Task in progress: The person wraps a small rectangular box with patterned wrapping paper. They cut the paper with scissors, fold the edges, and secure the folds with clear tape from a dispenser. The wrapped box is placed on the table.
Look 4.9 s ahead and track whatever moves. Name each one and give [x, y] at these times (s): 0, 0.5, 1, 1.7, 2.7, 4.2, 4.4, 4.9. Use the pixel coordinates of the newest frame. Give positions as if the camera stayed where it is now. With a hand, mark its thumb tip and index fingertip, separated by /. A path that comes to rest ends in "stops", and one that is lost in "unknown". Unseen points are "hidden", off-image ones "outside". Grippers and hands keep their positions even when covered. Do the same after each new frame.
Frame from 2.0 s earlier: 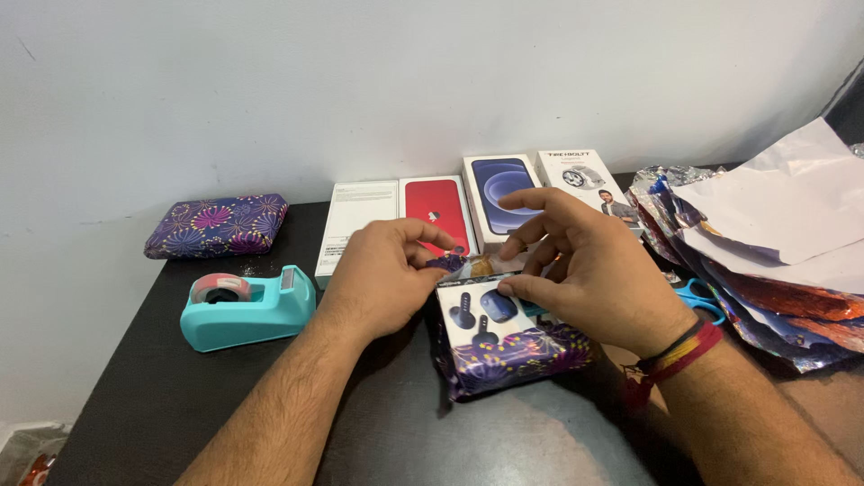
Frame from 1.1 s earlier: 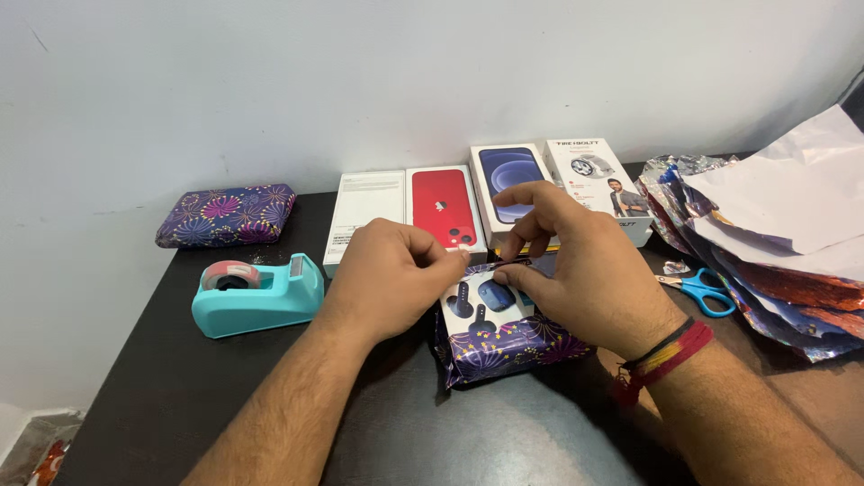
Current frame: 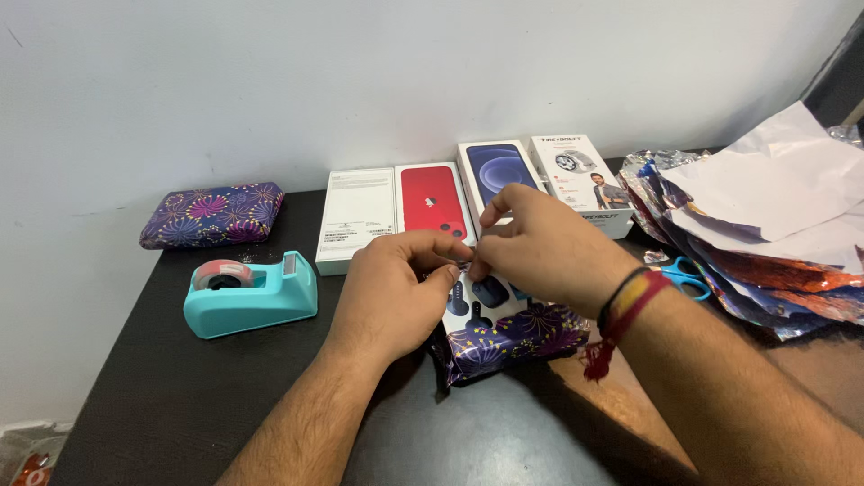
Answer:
small earbuds box: [502, 312] [500, 303] [500, 307] [498, 305] [477, 294] [502, 258] [494, 247] [467, 284]
purple firework-patterned wrapping paper: [514, 344] [511, 335] [511, 337] [506, 342] [481, 324] [485, 282] [464, 264] [433, 301]
left hand: [456, 267]/[468, 255] [447, 267]/[459, 261] [450, 269]/[457, 265] [473, 264]/[480, 262] [458, 346]/[474, 231] [428, 246]/[423, 242] [422, 222]/[424, 213] [419, 306]/[414, 267]
right hand: [480, 243]/[488, 232] [471, 260]/[489, 243] [471, 278]/[508, 258] [548, 268]/[539, 245] [539, 285]/[528, 267] [554, 239]/[561, 243] [543, 238]/[552, 241] [496, 292]/[527, 291]

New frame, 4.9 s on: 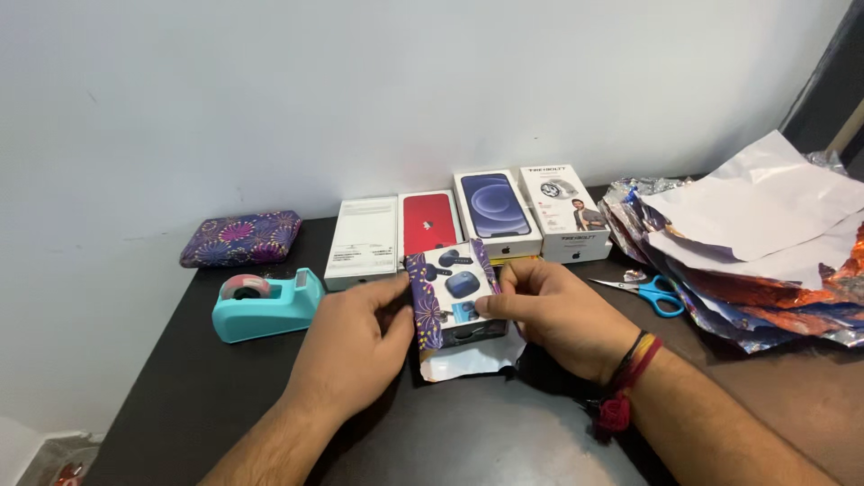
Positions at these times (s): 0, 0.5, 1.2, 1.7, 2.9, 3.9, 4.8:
small earbuds box: [456, 293] [471, 322] [471, 319] [471, 321] [472, 319] stops
purple firework-patterned wrapping paper: [427, 308] [435, 331] [436, 331] [438, 329] [439, 321] [439, 324] [438, 316]
left hand: [414, 311]/[412, 279] [426, 389]/[439, 337] [437, 379]/[441, 340] [450, 385]/[442, 355] [453, 392]/[448, 379] [450, 376]/[437, 370] [451, 378]/[432, 371]
right hand: [481, 300]/[510, 300] [529, 367]/[523, 344] [517, 378]/[517, 347] [493, 391]/[521, 355] [498, 408]/[499, 392] [505, 382]/[508, 370] [502, 392]/[512, 369]

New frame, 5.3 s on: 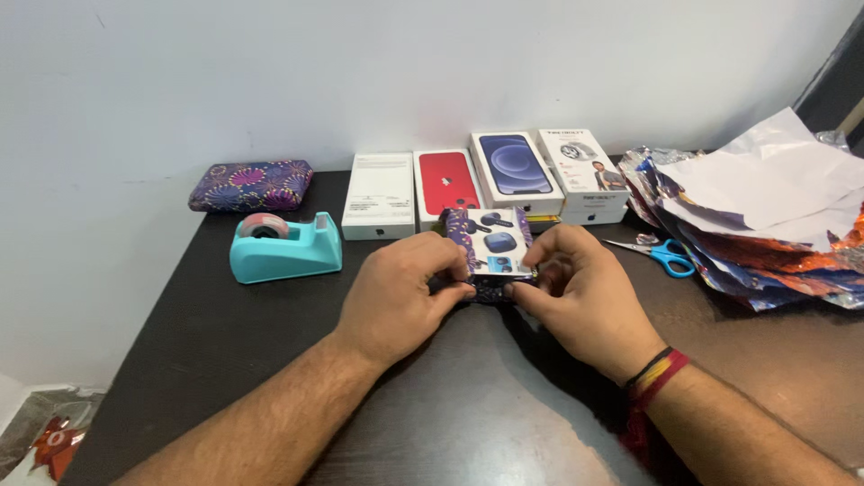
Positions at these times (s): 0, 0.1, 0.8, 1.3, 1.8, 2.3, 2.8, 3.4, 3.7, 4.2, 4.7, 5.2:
purple firework-patterned wrapping paper: [458, 239] [459, 238] [446, 263] stops
piece of clear tape: hidden hidden hidden hidden hidden [313, 211] [338, 210] [352, 220] [372, 195] [495, 229] [497, 242] [528, 236]
left hand: [475, 293]/[462, 272] [478, 294]/[465, 272] [294, 203]/[291, 198] [287, 195]/[293, 187] [297, 206]/[303, 199] [299, 204]/[306, 200] [319, 206]/[317, 209] [328, 211]/[306, 179] [317, 207]/[305, 184] [439, 235]/[434, 213] [485, 259]/[482, 260] [452, 235]/[455, 239]
right hand: [512, 291]/[532, 274] [512, 292]/[531, 275] [350, 240]/[356, 239] [317, 216]/[328, 213] [316, 213]/[326, 219] [320, 203]/[323, 211] [345, 206]/[352, 190] [355, 227]/[367, 207] [375, 188]/[386, 195] [503, 207]/[487, 198] [515, 223]/[496, 212] [533, 238]/[530, 212]

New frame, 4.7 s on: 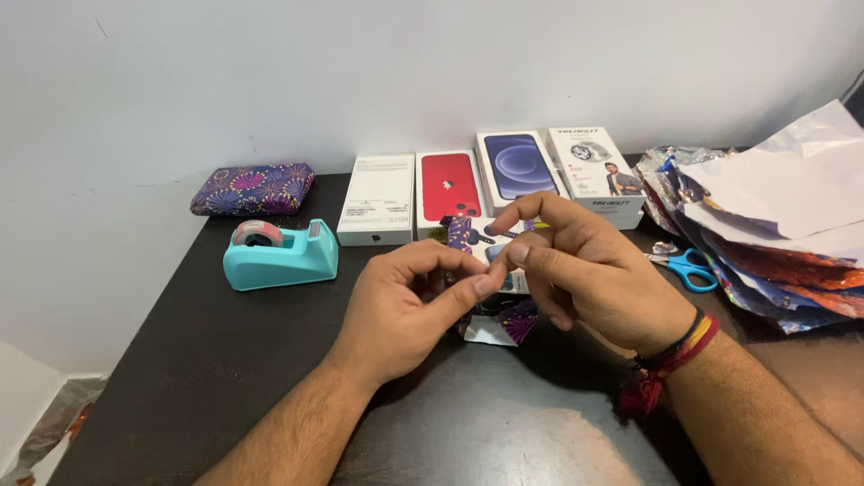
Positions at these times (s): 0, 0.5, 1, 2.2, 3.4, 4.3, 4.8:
purple firework-patterned wrapping paper: [460, 243] [460, 243] [455, 265] [455, 250] [474, 285] [485, 255] [478, 249]
piece of clear tape: [499, 266] [534, 257] hidden hidden hidden [505, 220] [486, 229]
left hand: [486, 286]/[483, 284] [450, 258]/[454, 260] [456, 272]/[460, 274] [475, 309]/[485, 287] [481, 335]/[469, 259] [461, 266]/[461, 240] [463, 250]/[468, 230]
right hand: [518, 246]/[499, 231] [539, 261]/[536, 230] [503, 308]/[516, 261] [519, 306]/[525, 301] [545, 239]/[532, 250] [538, 193]/[527, 208] [504, 224]/[498, 239]

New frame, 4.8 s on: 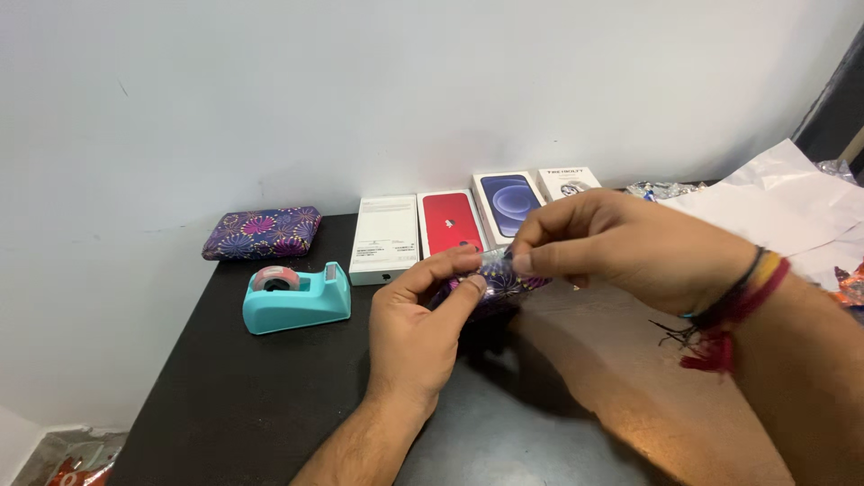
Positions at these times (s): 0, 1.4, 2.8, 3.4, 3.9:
small earbuds box: [494, 278] [501, 283] [505, 257] [507, 276] [481, 263]
purple firework-patterned wrapping paper: [494, 279] [501, 288] [505, 257] [507, 276] [481, 263]
left hand: [479, 280]/[482, 262] [476, 264]/[478, 251] [460, 256]/[450, 226] [498, 314]/[453, 213] [466, 269]/[457, 235]
right hand: [517, 256]/[511, 270] [485, 269]/[527, 275] [532, 275]/[521, 254] [544, 246]/[507, 243] [535, 283]/[514, 226]

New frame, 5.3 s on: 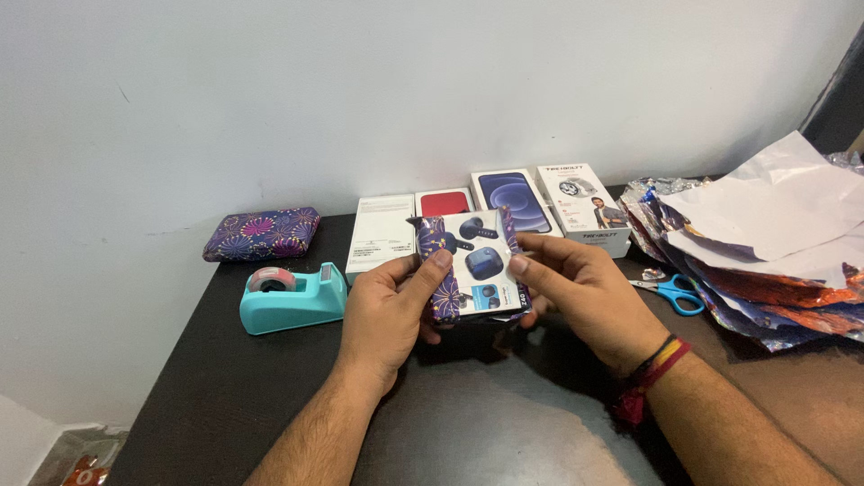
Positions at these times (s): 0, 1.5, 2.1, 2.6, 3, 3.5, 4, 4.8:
small earbuds box: [471, 267] [485, 314] [486, 296] [393, 192] [396, 203] stops
purple firework-patterned wrapping paper: [440, 277] [469, 342] [515, 293] [418, 187] [387, 222] stops
white-backed sheet of wrapping paper: [772, 200] [513, 225] [606, 201] [579, 221] [512, 254] [488, 283] [488, 299] [441, 215]
blue-handled scissors: [670, 290] [670, 290] [670, 290] [670, 290] [670, 290] [670, 290] [651, 311] [614, 286]
left hand: [446, 257]/[453, 279] [456, 250]/[459, 272] [528, 324]/[447, 267] [426, 221]/[373, 186] [406, 224]/[387, 209] [409, 293]/[380, 275] [403, 296]/[377, 277] [389, 267]/[367, 227]
right hand: [515, 265]/[502, 255] [585, 254]/[603, 229] [650, 262]/[646, 242] [634, 267]/[631, 255] [599, 277]/[589, 271] [645, 244]/[646, 237] [649, 308]/[637, 288] [604, 291]/[593, 293]

